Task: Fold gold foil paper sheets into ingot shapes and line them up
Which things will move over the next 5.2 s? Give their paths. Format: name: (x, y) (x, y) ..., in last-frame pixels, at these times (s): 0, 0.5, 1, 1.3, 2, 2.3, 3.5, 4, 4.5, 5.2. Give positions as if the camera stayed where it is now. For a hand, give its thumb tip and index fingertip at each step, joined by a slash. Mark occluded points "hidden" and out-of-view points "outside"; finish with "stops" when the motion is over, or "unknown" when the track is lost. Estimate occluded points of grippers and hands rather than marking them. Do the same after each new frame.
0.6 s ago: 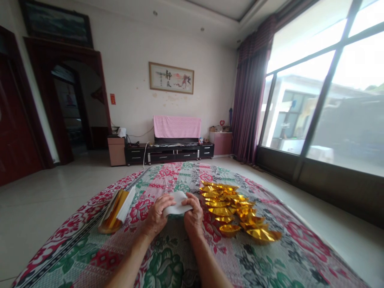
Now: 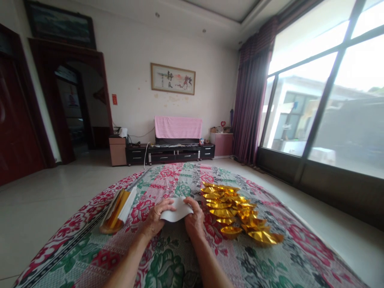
left hand: (169, 216)/(173, 211) (167, 222)/(173, 221) (167, 222)/(173, 221) (167, 211)/(170, 206) (166, 205)/(167, 213) (167, 208)/(168, 204) (167, 209)/(169, 201) (167, 208)/(169, 200) (167, 204)/(162, 193) (165, 202)/(165, 198)
right hand: (189, 214)/(184, 202) (190, 222)/(180, 217) (190, 217)/(183, 215) (190, 211)/(187, 216) (191, 207)/(188, 215) (190, 208)/(188, 211) (187, 210)/(185, 207) (188, 206)/(188, 197) (187, 204)/(185, 198) (185, 203)/(185, 196)

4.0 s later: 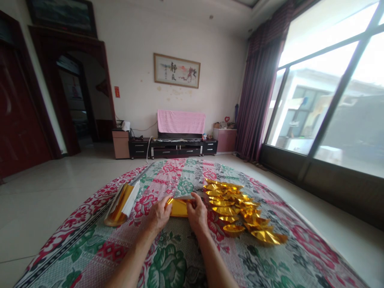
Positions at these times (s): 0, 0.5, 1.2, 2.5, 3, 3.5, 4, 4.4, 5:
left hand: (170, 204)/(172, 196) (170, 200)/(165, 189) (168, 198)/(168, 194) (166, 197)/(168, 195) (165, 196)/(166, 194) (165, 196)/(166, 194) (165, 196)/(167, 195) (166, 197)/(169, 196) (167, 197)/(168, 198)

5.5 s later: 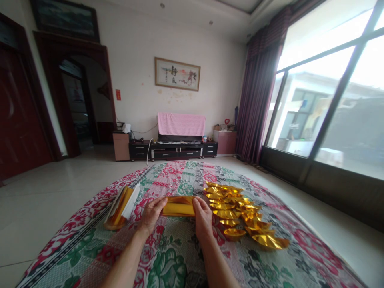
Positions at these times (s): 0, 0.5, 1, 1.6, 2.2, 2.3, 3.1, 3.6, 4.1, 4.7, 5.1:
gold foil paper sheet: (179, 206) (179, 207) (180, 208) (180, 207) (181, 207) (181, 207) (180, 208) (180, 207) (180, 208) (180, 210) (178, 215)
left hand: (167, 200)/(169, 200) (167, 200)/(170, 198) (168, 200)/(170, 198) (168, 200)/(170, 198) (168, 201)/(170, 198) (168, 201)/(170, 198) (168, 202)/(168, 200) (168, 202)/(168, 200) (168, 203)/(168, 203) (166, 205)/(167, 208) (163, 208)/(165, 212)
right hand: (195, 199)/(193, 198) (195, 200)/(194, 200) (196, 200)/(194, 200) (196, 200)/(194, 200) (197, 199)/(195, 200) (197, 200)/(195, 200) (196, 200)/(195, 200) (196, 199)/(195, 200) (196, 200)/(194, 200) (195, 203)/(192, 202) (194, 209)/(191, 210)

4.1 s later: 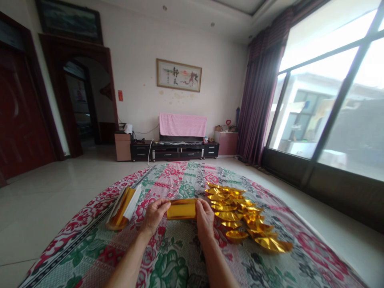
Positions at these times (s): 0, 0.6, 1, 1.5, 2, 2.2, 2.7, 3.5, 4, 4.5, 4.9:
gold foil paper sheet: (182, 210) (182, 212) (180, 216) stops
left hand: (170, 204)/(170, 204) (167, 206)/(169, 209) (165, 209)/(167, 213) (165, 210)/(167, 211) (166, 209)/(168, 209) (166, 209)/(169, 211) (167, 208)/(169, 212) (170, 211)/(169, 213) (178, 220)/(170, 212) stops
right hand: (198, 201)/(196, 202) (197, 204)/(194, 203) (195, 210)/(192, 211) (195, 211)/(193, 213) (195, 211)/(193, 211) (195, 210)/(192, 213) (196, 210)/(192, 213) (192, 217)/(190, 216) (186, 223)/(189, 217) (193, 226)/(190, 217) (194, 227)/(190, 217)

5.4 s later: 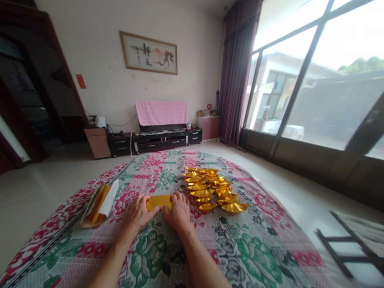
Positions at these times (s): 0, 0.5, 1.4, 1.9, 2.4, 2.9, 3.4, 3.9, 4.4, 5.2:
left hand: (157, 206)/(150, 199) (157, 207)/(151, 199) (145, 209)/(147, 199) (140, 210)/(146, 201) (151, 199)/(151, 194) (154, 206)/(151, 190) (155, 207)/(152, 191) (152, 206)/(153, 192) (150, 203)/(153, 202) (145, 205)/(151, 205)
right hand: (167, 206)/(170, 200) (168, 207)/(169, 200) (169, 207)/(168, 200) (169, 207)/(168, 200) (170, 207)/(168, 200) (169, 207)/(168, 201) (174, 207)/(169, 196) (173, 201)/(169, 197) (173, 202)/(172, 192) (169, 205)/(166, 204)

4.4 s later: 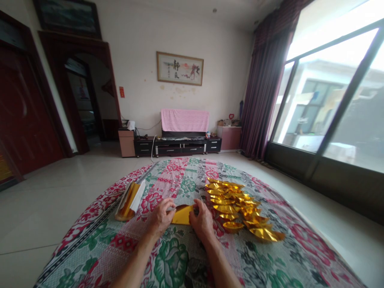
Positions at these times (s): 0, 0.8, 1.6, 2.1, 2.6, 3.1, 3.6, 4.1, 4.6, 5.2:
left hand: (173, 209)/(176, 208) (167, 210)/(173, 210) (167, 210)/(172, 210) (168, 211)/(175, 212) (171, 211)/(178, 211) (175, 213)/(174, 219) (172, 208)/(175, 202) (171, 208)/(175, 210) (172, 207)/(176, 210) (170, 208)/(171, 202)
right hand: (194, 212)/(194, 201) (191, 215)/(187, 212) (180, 228)/(179, 223) (183, 225)/(177, 224) (183, 224)/(178, 223) (187, 215)/(184, 219) (190, 212)/(188, 215) (189, 210)/(189, 212) stops

